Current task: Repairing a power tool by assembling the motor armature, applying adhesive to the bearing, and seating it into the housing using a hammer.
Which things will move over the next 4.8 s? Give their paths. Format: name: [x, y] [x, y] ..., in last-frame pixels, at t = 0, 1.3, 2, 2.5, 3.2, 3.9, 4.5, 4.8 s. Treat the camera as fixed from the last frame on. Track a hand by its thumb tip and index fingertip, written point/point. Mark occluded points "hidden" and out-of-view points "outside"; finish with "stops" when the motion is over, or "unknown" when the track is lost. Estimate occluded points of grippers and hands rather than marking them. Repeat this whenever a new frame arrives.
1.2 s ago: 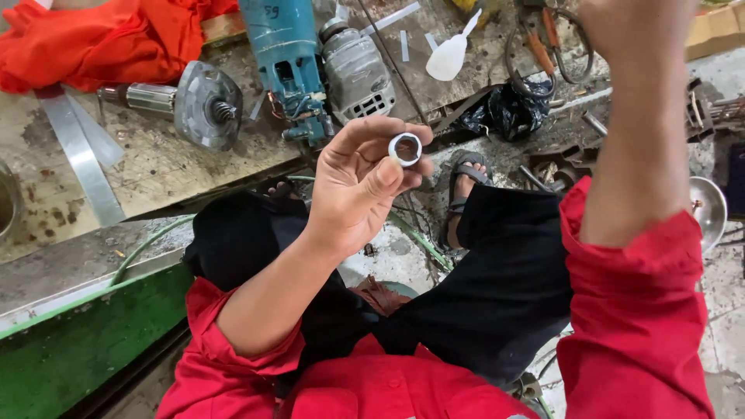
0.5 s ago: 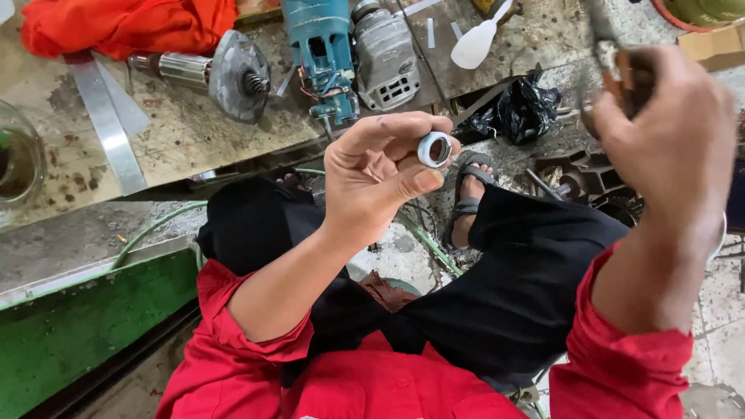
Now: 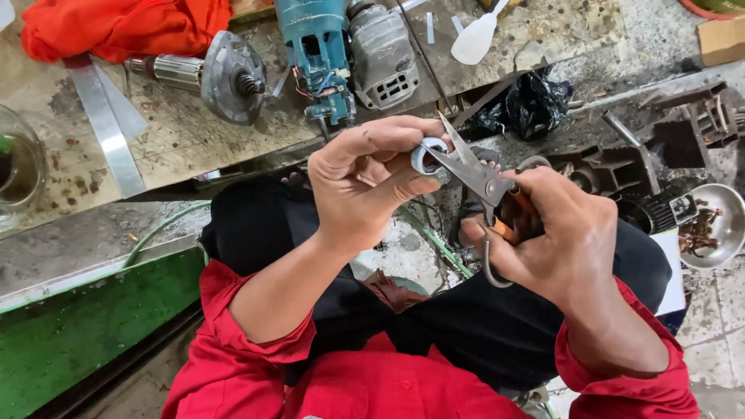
small white-rimmed metal bearing sleeve: [428, 156] [425, 142] [429, 147] [422, 150] [415, 134] [429, 145] [431, 157] [429, 158]
orange-handled metal scissors: [490, 189] [500, 191] [496, 188] [486, 189] [474, 201] [480, 190] [483, 197] [483, 197]
left hand: [432, 187]/[413, 138] [427, 169]/[408, 127] [431, 172]/[412, 131] [421, 176]/[403, 131] [406, 159]/[406, 108] [426, 171]/[415, 129] [428, 180]/[414, 140] [427, 180]/[416, 139]
right hand: [467, 215]/[500, 183] [478, 214]/[511, 181] [475, 220]/[501, 181] [465, 209]/[496, 166] [464, 229]/[467, 204] [454, 221]/[486, 171] [459, 219]/[494, 174] [459, 218]/[495, 174]

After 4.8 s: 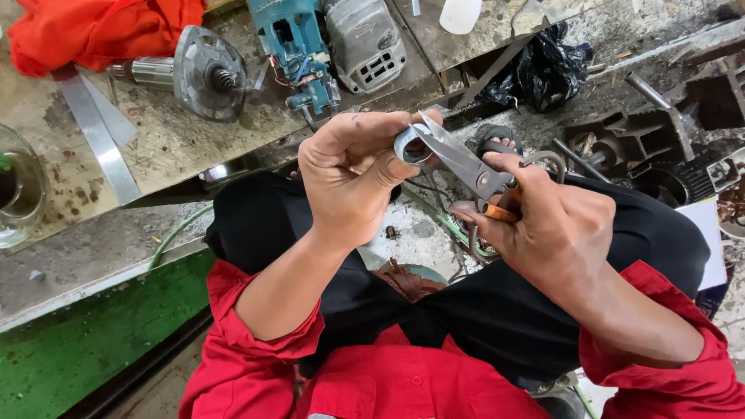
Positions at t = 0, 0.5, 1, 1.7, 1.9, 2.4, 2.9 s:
small white-rimmed metal bearing sleeve: [412, 144] [421, 141] [418, 140] [420, 126] stops
left hand: [412, 168]/[397, 125] [414, 164]/[404, 118] [411, 161]/[406, 115] [404, 147]/[422, 101] [408, 150]/[421, 102] [405, 148]/[419, 108] [396, 137]/[428, 99]
right hand: [458, 205]/[494, 155] [462, 209]/[501, 148] [462, 206]/[497, 155] [468, 216]/[489, 163] [464, 207]/[491, 153] [465, 203]/[494, 154] [480, 210]/[468, 188]

